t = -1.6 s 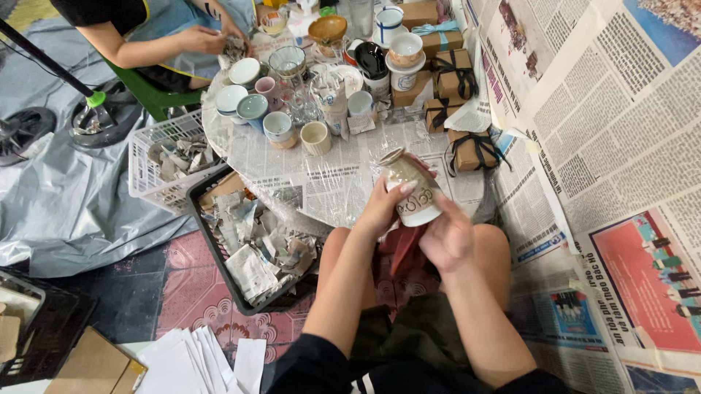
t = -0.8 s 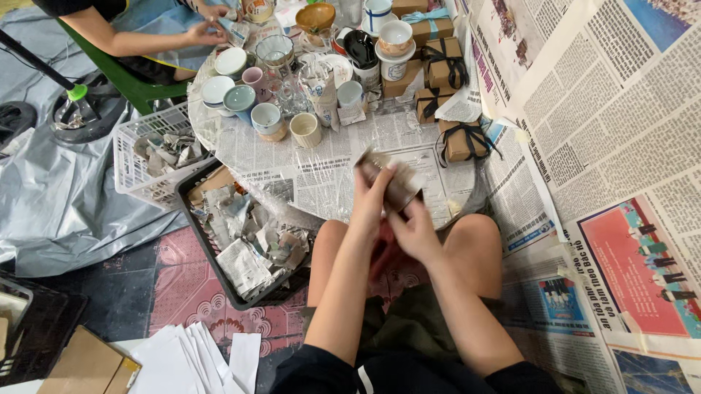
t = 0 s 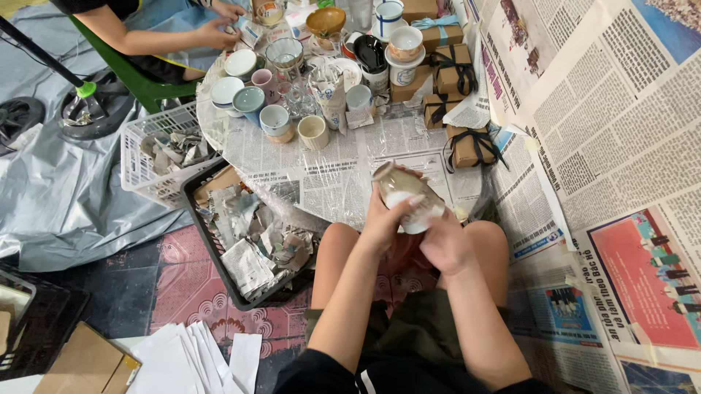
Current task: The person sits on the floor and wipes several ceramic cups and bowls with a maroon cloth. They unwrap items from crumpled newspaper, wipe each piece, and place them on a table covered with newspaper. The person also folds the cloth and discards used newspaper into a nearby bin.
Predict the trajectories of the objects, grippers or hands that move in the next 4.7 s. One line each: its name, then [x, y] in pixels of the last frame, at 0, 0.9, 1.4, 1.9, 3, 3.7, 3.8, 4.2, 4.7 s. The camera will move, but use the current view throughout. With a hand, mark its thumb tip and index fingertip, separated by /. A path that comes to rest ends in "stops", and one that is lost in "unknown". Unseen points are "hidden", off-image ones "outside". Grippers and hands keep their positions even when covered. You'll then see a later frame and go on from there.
brown and white ceramic cup: [409, 197] [399, 192] [395, 196] [397, 196] [394, 194] [402, 190] [403, 191] [419, 181] [421, 205]
maroon cloth: [405, 252] [409, 250] [399, 245] [398, 259] [440, 207] [417, 227] [416, 223] [408, 220] [421, 222]
left hand: [414, 202]/[396, 170] [404, 190]/[383, 174] [399, 190]/[386, 176] [385, 188]/[381, 169] [383, 188]/[379, 177] [404, 194]/[394, 170] [399, 188]/[377, 166] [403, 195]/[402, 169] [387, 206]/[405, 204]
right hand: [423, 216]/[417, 192] [420, 229]/[406, 201] [401, 212]/[396, 195] [411, 216]/[405, 204] [441, 202]/[430, 185] [421, 176]/[411, 173] [428, 175]/[415, 170] [425, 181]/[413, 169] [436, 200]/[445, 177]

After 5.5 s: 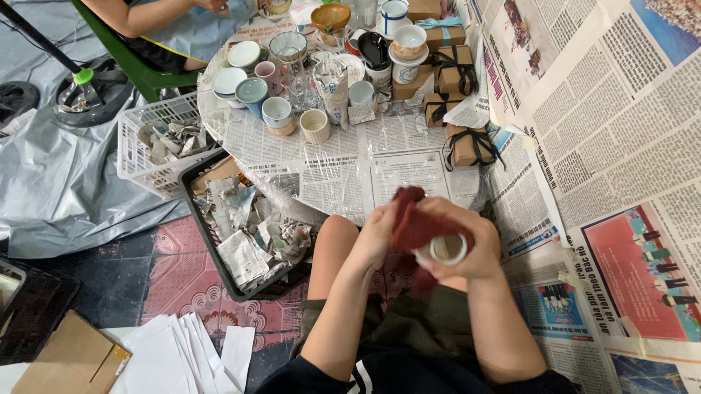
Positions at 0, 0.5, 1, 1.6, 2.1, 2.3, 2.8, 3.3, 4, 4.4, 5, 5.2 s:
brown and white ceramic cup: [440, 243] [412, 196] [395, 184] [375, 159] [390, 172] [377, 176] [387, 199] [400, 230] [415, 247] [423, 280] [416, 269] [427, 269]
maroon cloth: [422, 228] [466, 199] [438, 203] [416, 225] [403, 172] [397, 206] [409, 200] [418, 261] [416, 287] [390, 313] [428, 292] [381, 319]
left hand: [397, 201]/[413, 210] [376, 198]/[394, 198] [395, 190]/[393, 189] [355, 172]/[358, 168] [380, 181]/[382, 176] [378, 164]/[346, 156] [382, 183]/[362, 166] [394, 218]/[375, 195] [437, 266]/[422, 222] [418, 313]/[439, 253] [423, 306]/[442, 248] [428, 296]/[455, 247]
right hand: [423, 266]/[420, 226] [434, 215]/[457, 189] [395, 197]/[390, 156] [438, 159]/[416, 159] [412, 177]/[407, 153] [396, 192]/[399, 159] [410, 222]/[408, 204] [406, 261]/[416, 223] [394, 274]/[420, 230] [399, 314]/[396, 262] [400, 300]/[406, 250] [400, 302]/[404, 252]

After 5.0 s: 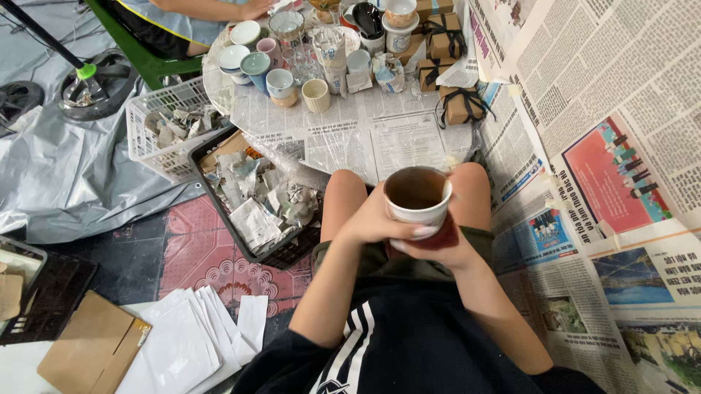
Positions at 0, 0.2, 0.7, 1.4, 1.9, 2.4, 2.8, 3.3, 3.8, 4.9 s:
brown and white ceramic cup: [417, 201] [426, 201] [380, 160] [382, 161] [345, 132] [334, 127] stops
maroon cloth: [429, 238] [387, 265] [436, 194] [410, 171] [433, 144] [451, 118] [448, 124] [421, 134] [414, 120] [402, 155]
left hand: [425, 232]/[440, 185] [429, 225]/[452, 186] [411, 181]/[374, 145] [396, 169]/[396, 137] [366, 153]/[336, 133] [354, 148]/[322, 131] [327, 161]/[296, 144] [353, 121]/[356, 115] [348, 138]/[348, 134] [389, 170]/[389, 163]
right hand: [404, 246]/[407, 201] [404, 247]/[405, 203] [439, 184]/[445, 160] [398, 174]/[398, 165] [473, 118]/[467, 106] [488, 91]/[465, 82] [476, 85]/[459, 81] [477, 77]/[460, 77] [483, 146]/[476, 132] [439, 148]/[461, 141]

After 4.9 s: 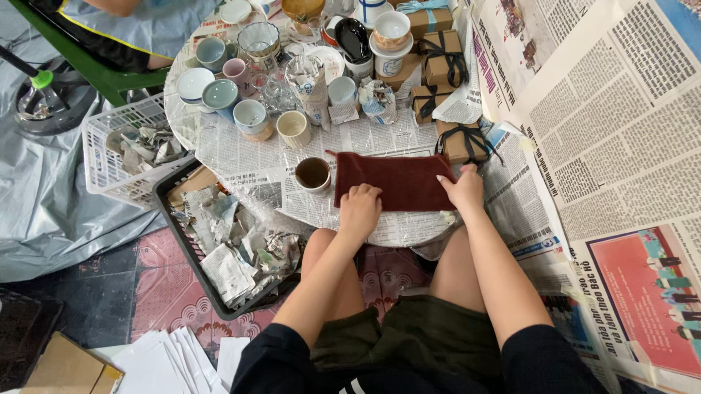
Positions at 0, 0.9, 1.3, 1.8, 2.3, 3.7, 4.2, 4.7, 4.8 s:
maroon cloth: [394, 182] [428, 175] [413, 154] [406, 166] [396, 176] [397, 196] [396, 195] [408, 188] [411, 189]
left hand: [379, 200]/[380, 192] [427, 204]/[396, 152] [398, 134]/[398, 124] [371, 127]/[377, 115] [367, 147]/[370, 141] [375, 198]/[369, 184] [380, 189]/[364, 181] [387, 197]/[376, 178] [394, 206]/[388, 184]
right hand: [435, 174]/[459, 166] [436, 134]/[452, 121] [443, 135]/[438, 101] [445, 143]/[448, 130] [431, 144]/[425, 138] [415, 194]/[424, 185] [413, 186]/[426, 176] [430, 181]/[434, 164] [435, 180]/[439, 162]

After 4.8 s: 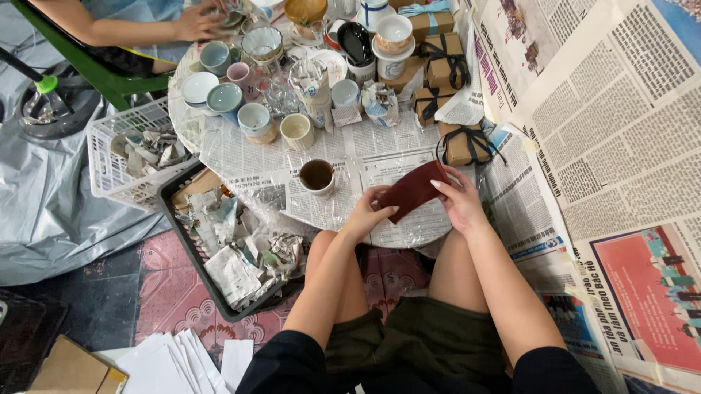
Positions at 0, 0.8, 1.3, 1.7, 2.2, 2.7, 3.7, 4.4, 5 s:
brown and white ceramic cup: [318, 177] [318, 177] [338, 176] [367, 164] [334, 137] [323, 129] stops
maroon cloth: [414, 190] [286, 184] [289, 189] [278, 194] stops
crumpled newspaper wrapping: [380, 104] [380, 104] [380, 104] [380, 104] [380, 104] [380, 104] [386, 146] [403, 194] [398, 197]
left hand: [397, 208]/[390, 186] [287, 173]/[283, 170] [292, 185]/[272, 176] [327, 187]/[314, 169] [323, 165]/[303, 134] [315, 164]/[282, 141] [381, 167]/[367, 154] [399, 207]/[383, 173] [377, 198]/[376, 186]
right hand: [437, 181]/[441, 163] [342, 202]/[340, 172] [342, 193]/[354, 182] [369, 181]/[379, 172] [332, 156]/[344, 145] [330, 150]/[337, 124] [390, 180]/[395, 171] [415, 198]/[420, 183] [417, 197]/[420, 183]

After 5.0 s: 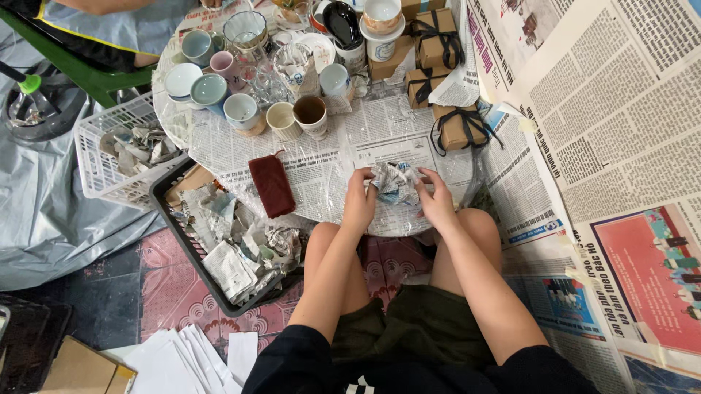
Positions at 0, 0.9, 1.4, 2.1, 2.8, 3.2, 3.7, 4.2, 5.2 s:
crumpled newspaper wrapping: [394, 184] [389, 186] [410, 185] [394, 185] [415, 178] [404, 179] [405, 168] [396, 166] [409, 160]
left hand: [374, 186]/[373, 174] [382, 196]/[367, 182] [385, 191]/[373, 171] [380, 180]/[378, 176] [389, 190]/[383, 178] [374, 155]/[374, 154] [387, 184]/[389, 170] [352, 166]/[338, 157] [393, 220]/[377, 178]
right hand: [414, 182]/[417, 168] [394, 192]/[396, 172] [450, 162]/[449, 162] [399, 195]/[406, 176] [449, 149]/[468, 135] [422, 185]/[432, 157] [430, 175]/[441, 158] [444, 161]/[456, 155] [416, 171]/[422, 167]

